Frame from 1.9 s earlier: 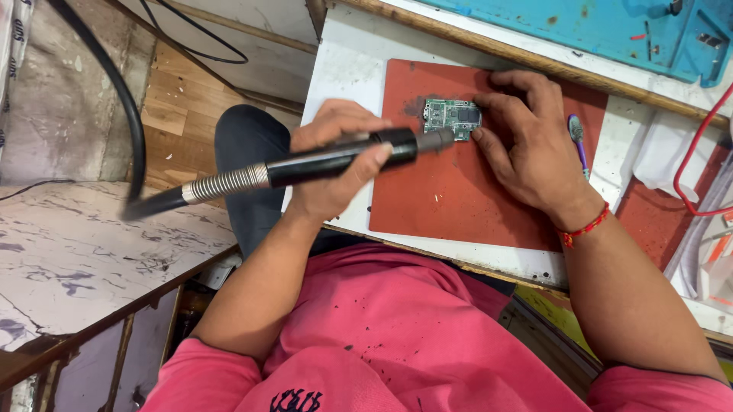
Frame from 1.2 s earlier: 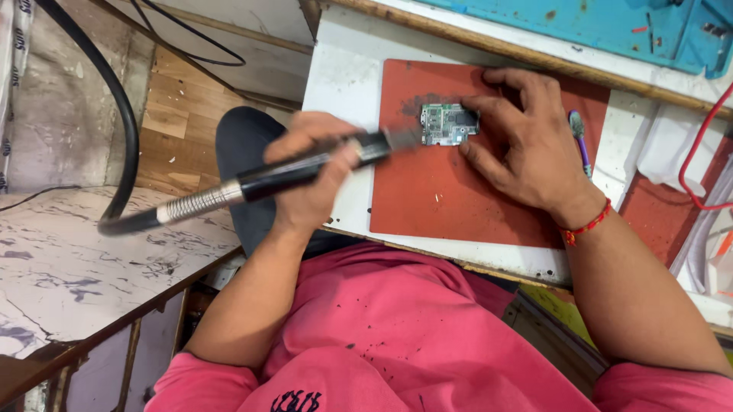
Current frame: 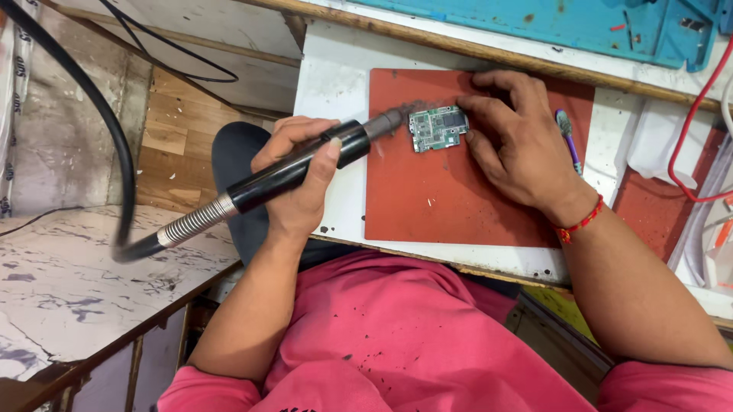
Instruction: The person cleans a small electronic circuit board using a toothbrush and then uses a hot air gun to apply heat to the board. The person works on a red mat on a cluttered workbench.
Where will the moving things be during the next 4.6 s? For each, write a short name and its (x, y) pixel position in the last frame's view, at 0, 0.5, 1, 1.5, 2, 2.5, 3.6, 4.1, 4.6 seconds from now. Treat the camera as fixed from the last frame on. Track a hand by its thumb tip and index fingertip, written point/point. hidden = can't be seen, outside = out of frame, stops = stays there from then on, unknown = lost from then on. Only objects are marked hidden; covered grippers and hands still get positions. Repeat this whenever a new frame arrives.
black hot air gun: (281, 179) (290, 181) (299, 187) (313, 193) (302, 184) (289, 177) (292, 182) (285, 173) (293, 176)
small green circuit board: (439, 128) (439, 133) (430, 144) (428, 138) (428, 141) (434, 131) (449, 131) (443, 128) (447, 126)
left hand: (345, 156)/(337, 141) (355, 162)/(348, 140) (361, 164)/(356, 143) (372, 178)/(365, 149) (372, 168)/(362, 143) (358, 156)/(346, 136) (361, 161)/(352, 142) (352, 152)/(342, 138) (360, 158)/(349, 138)
right hand: (472, 136)/(463, 99) (467, 141)/(463, 104) (461, 147)/(455, 113) (460, 144)/(457, 112) (458, 148)/(456, 117) (461, 145)/(465, 111) (467, 149)/(460, 106) (463, 147)/(454, 111) (465, 146)/(457, 105)

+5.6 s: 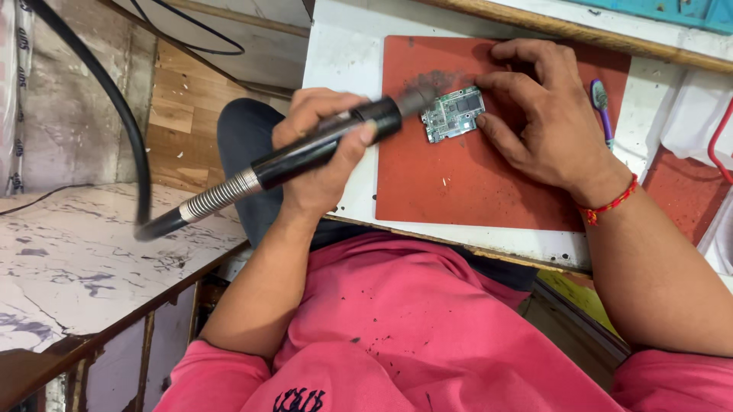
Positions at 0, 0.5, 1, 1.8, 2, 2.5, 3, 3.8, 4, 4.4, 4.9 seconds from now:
black hot air gun: (306, 154) (315, 168) (322, 168) (308, 152) (316, 159) (315, 161) (309, 151) (299, 155) (291, 151) (303, 155) (309, 161)
small green circuit board: (452, 113) (446, 118) (444, 112) (444, 115) (444, 116) (447, 106) (462, 92) (461, 98) (463, 98) (465, 101) (459, 105)
left hand: (373, 130)/(358, 107) (383, 147)/(372, 128) (388, 150)/(377, 121) (381, 140)/(370, 118) (386, 143)/(374, 117) (385, 148)/(373, 120) (377, 139)/(366, 115) (365, 129)/(354, 109) (363, 127)/(351, 107) (373, 137)/(362, 116) (381, 146)/(368, 121)
right hand: (486, 119)/(486, 84) (480, 125)/(476, 90) (476, 120)/(475, 87) (475, 124)/(473, 88) (474, 128)/(473, 88) (476, 118)/(476, 81) (494, 104)/(490, 69) (476, 123)/(473, 72) (476, 122)/(473, 72) (483, 123)/(475, 77) (482, 124)/(480, 74)

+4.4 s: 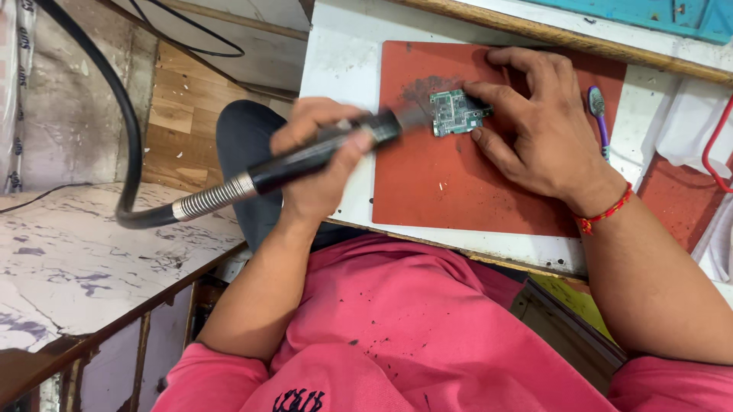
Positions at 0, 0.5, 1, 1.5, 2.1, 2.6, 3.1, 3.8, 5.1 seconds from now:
small green circuit board: (462, 111) (456, 114) (444, 109) (443, 125) (439, 122) (442, 119) (452, 102) (463, 106) (451, 110)
left hand: (371, 145)/(361, 124) (379, 154)/(366, 129) (382, 156)/(371, 132) (379, 146)/(366, 119) (380, 149)/(368, 124) (379, 148)/(366, 126) (365, 139)/(352, 116) (365, 135)/(354, 114) (376, 146)/(366, 124)
right hand: (479, 133)/(471, 88) (478, 133)/(476, 85) (471, 119)/(473, 90) (473, 129)/(472, 99) (470, 129)/(474, 101) (471, 127)/(477, 99) (473, 123)/(480, 80) (488, 125)/(474, 81) (483, 119)/(477, 80)

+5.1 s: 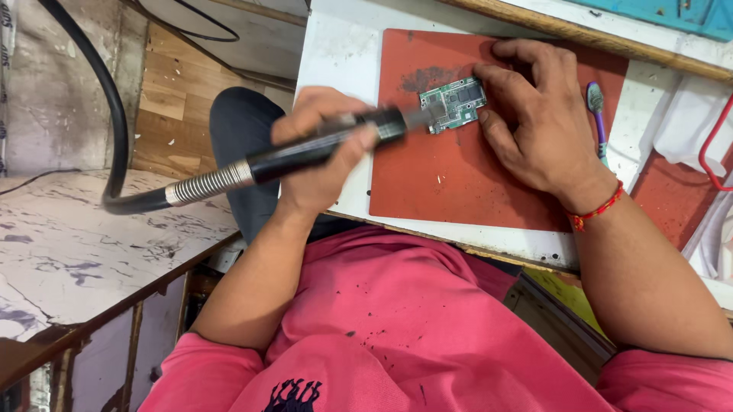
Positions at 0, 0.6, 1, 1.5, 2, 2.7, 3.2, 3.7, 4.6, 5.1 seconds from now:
black hot air gun: (304, 153) (322, 165) (305, 154) (311, 159) (305, 166) (307, 161) (304, 157) (295, 150) (306, 164) (294, 153)
left hand: (375, 139)/(365, 116) (390, 147)/(382, 121) (379, 131)/(365, 104) (380, 131)/(366, 108) (371, 137)/(358, 114) (375, 138)/(365, 114) (376, 141)/(362, 115) (369, 137)/(359, 119) (376, 150)/(362, 123) (365, 130)/(351, 108)

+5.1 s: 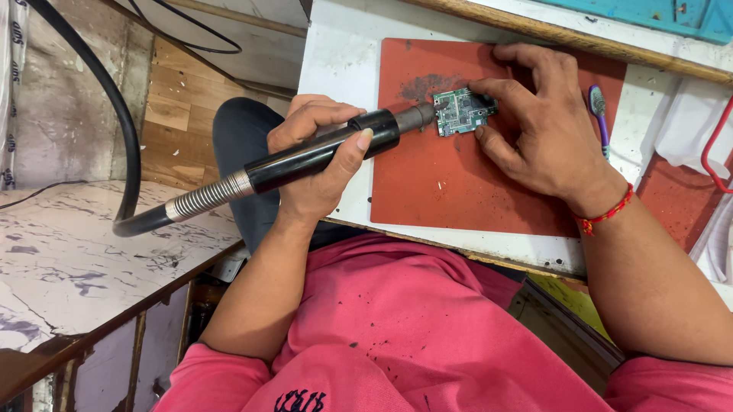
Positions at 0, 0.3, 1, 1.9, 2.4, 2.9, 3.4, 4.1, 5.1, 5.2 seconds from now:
black hot air gun: (300, 160) (306, 160) (303, 167) (303, 156) (313, 167) (318, 171) (321, 174) (321, 177) (318, 177) (313, 170)
small green circuit board: (465, 111) (466, 111) (465, 109) (453, 118) (445, 124) (447, 120) (448, 115) (447, 117) (444, 122) (444, 126)
left hand: (370, 136)/(356, 115) (373, 138)/(358, 115) (373, 143)/(358, 120) (376, 145)/(363, 123) (383, 145)/(370, 123) (384, 152)/(373, 129) (390, 160)/(378, 134) (392, 164)/(381, 136) (389, 159)/(373, 129) (391, 158)/(375, 129)
right hand: (485, 129)/(477, 86) (485, 129)/(477, 86) (486, 128)/(477, 85) (481, 131)/(474, 89) (476, 133)/(474, 94) (480, 127)/(481, 93) (478, 124)/(485, 93) (477, 123)/(486, 95) (475, 131)/(481, 101) (475, 134)/(478, 101)

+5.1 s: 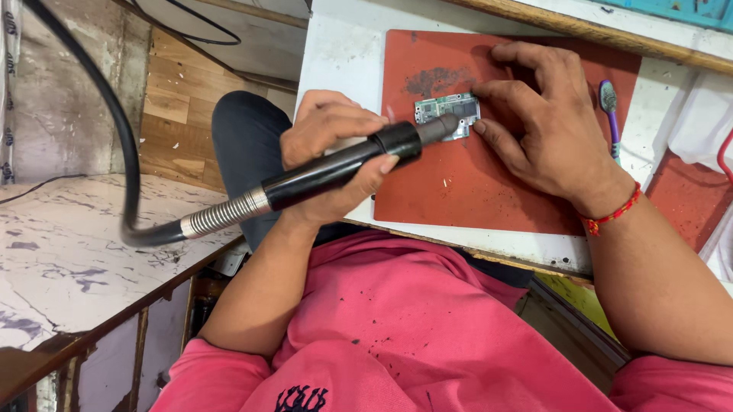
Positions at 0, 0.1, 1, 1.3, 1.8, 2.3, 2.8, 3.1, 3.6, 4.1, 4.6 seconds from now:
black hot air gun: (318, 175) (313, 168) (314, 168) (298, 156) (302, 159) (313, 170) (314, 168) (315, 160) (308, 157) (304, 159) (295, 160)
small green circuit board: (448, 117) (448, 121) (452, 113) (457, 105) (468, 105) (471, 97) (471, 107) (471, 113) (469, 108) (466, 106) (462, 112)
left hand: (391, 156)/(375, 126) (393, 155)/(377, 125) (390, 146)/(374, 118) (375, 131)/(356, 109) (379, 135)/(363, 112) (385, 149)/(371, 126) (384, 145)/(369, 122) (388, 146)/(375, 118) (379, 140)/(366, 118) (380, 147)/(370, 121) (372, 147)/(363, 127)
right hand: (481, 126)/(486, 95) (481, 129)/(484, 95) (480, 124)/(485, 90) (488, 115)/(495, 83) (481, 129)/(482, 78) (486, 121)/(492, 72) (495, 127)/(486, 81) (495, 129)/(483, 85) stops

